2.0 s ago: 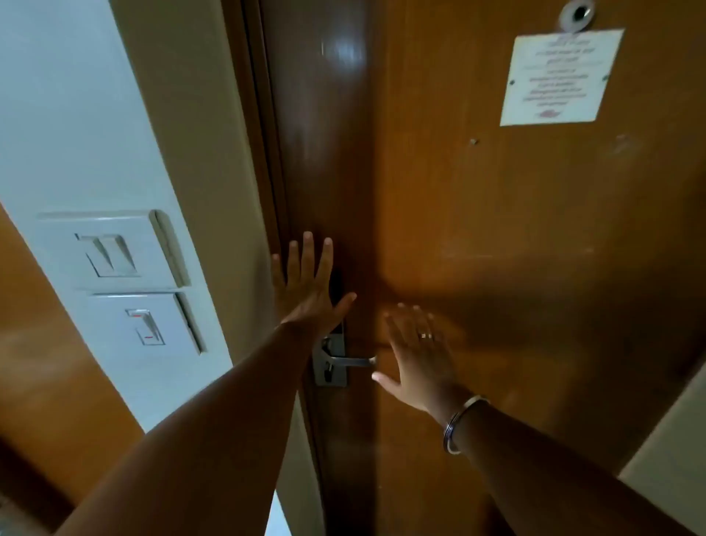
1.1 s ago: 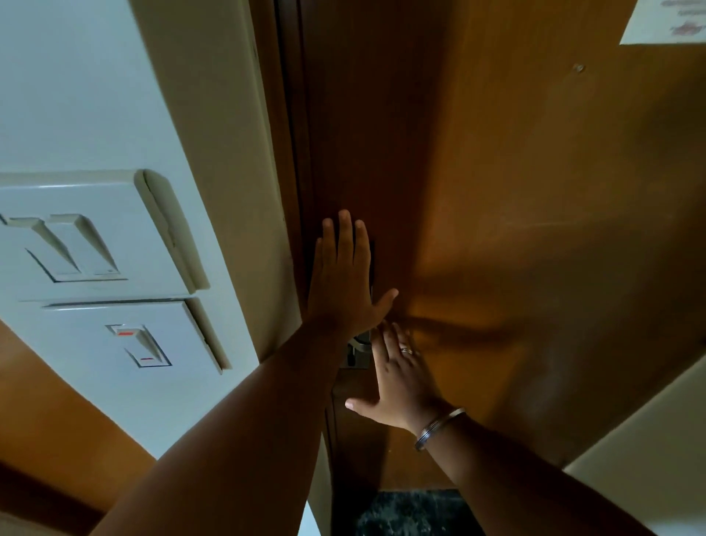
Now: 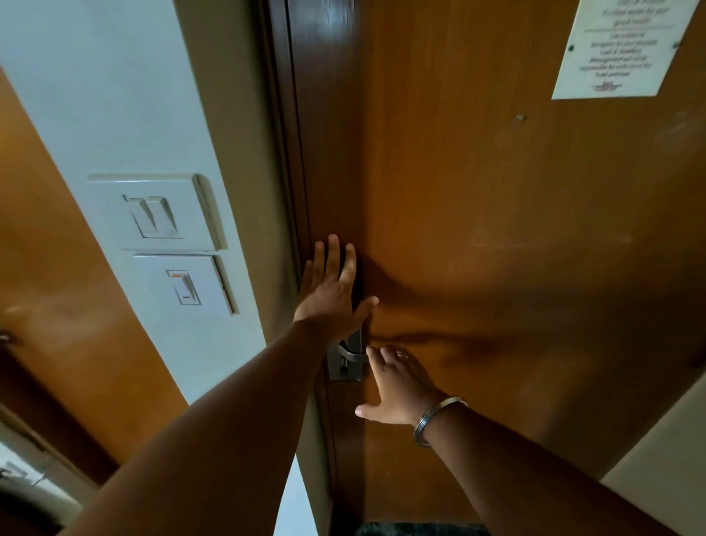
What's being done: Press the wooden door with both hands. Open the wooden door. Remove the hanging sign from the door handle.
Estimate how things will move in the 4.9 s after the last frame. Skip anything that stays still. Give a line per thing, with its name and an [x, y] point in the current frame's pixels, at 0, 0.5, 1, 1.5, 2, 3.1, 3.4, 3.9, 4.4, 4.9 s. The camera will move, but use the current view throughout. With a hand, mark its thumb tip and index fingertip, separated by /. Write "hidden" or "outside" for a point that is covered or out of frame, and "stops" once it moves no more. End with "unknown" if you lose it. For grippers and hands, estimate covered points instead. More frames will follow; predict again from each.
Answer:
wooden door: [507, 243] [513, 266] [528, 311] [627, 349] outside outside outside outside outside outside
white do-not-disturb hanging sign: hidden hidden [277, 490] [277, 490] [277, 490] outside outside outside outside outside
left hand: [378, 297]/[351, 244] [342, 353]/[324, 298] [284, 418]/[288, 362] [384, 487]/[408, 424] outside outside outside outside outside outside
right hand: [354, 405]/[368, 342] [350, 432]/[377, 395] [337, 493]/[395, 505] outside unknown

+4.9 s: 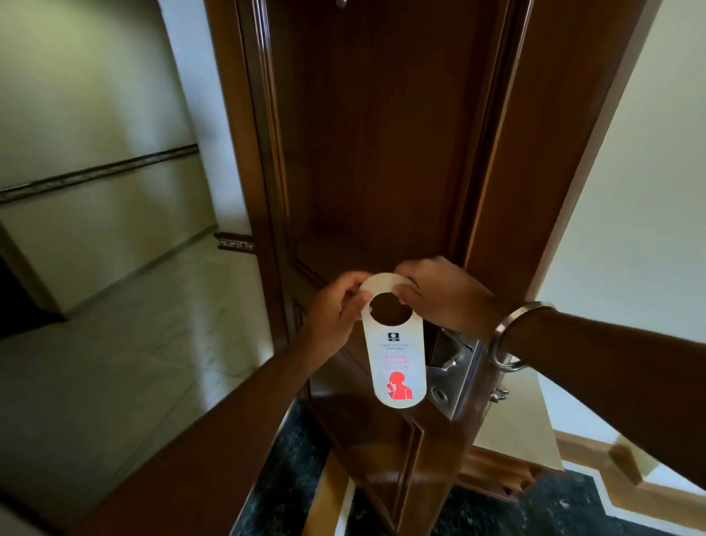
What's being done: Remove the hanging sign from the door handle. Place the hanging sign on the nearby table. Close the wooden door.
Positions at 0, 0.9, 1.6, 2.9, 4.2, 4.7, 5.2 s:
wooden door: [392, 227] [392, 227] [392, 227] [392, 227] [403, 218] [371, 239] [290, 237]
white do-not-disturb hanging sign: [394, 343] [651, 405] [555, 348] [579, 344] hidden hidden hidden
left hand: [373, 292]/[373, 278] [586, 432]/[574, 428] [530, 368]/[526, 368] [495, 313]/[484, 283] [522, 280]/[477, 228] [462, 304]/[421, 252] [340, 326]/[304, 274]
right hand: [391, 286]/[391, 285] [637, 355]/[639, 363] [550, 351]/[549, 353] [527, 305]/[516, 274] [528, 354]/[487, 287] [475, 391]/[446, 310] [362, 418]/[322, 356]

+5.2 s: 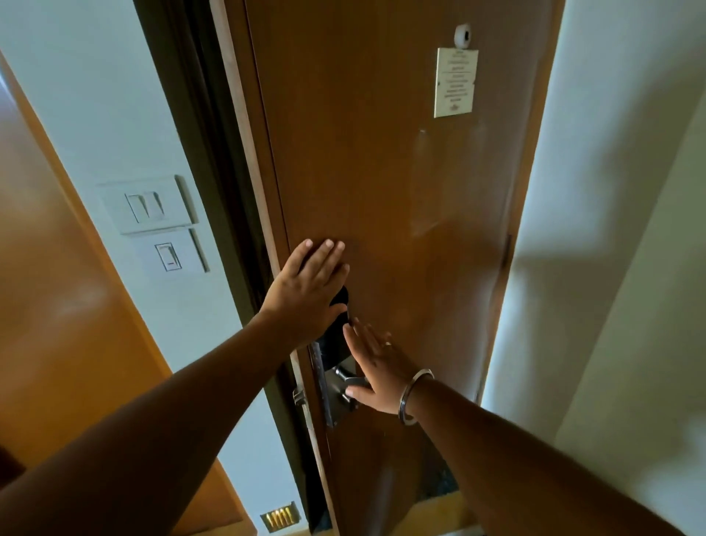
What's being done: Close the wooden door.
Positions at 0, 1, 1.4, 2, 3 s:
wooden door: [397, 238] [377, 205] [368, 200] stops
left hand: [347, 303]/[347, 256] [286, 259]/[272, 213] [278, 251]/[272, 208] [282, 247]/[273, 204] [282, 177]/[251, 133]
right hand: [346, 386]/[346, 323] [323, 263]/[312, 220] [322, 240]/[310, 213] [323, 250]/[308, 211] [309, 174]/[316, 126]

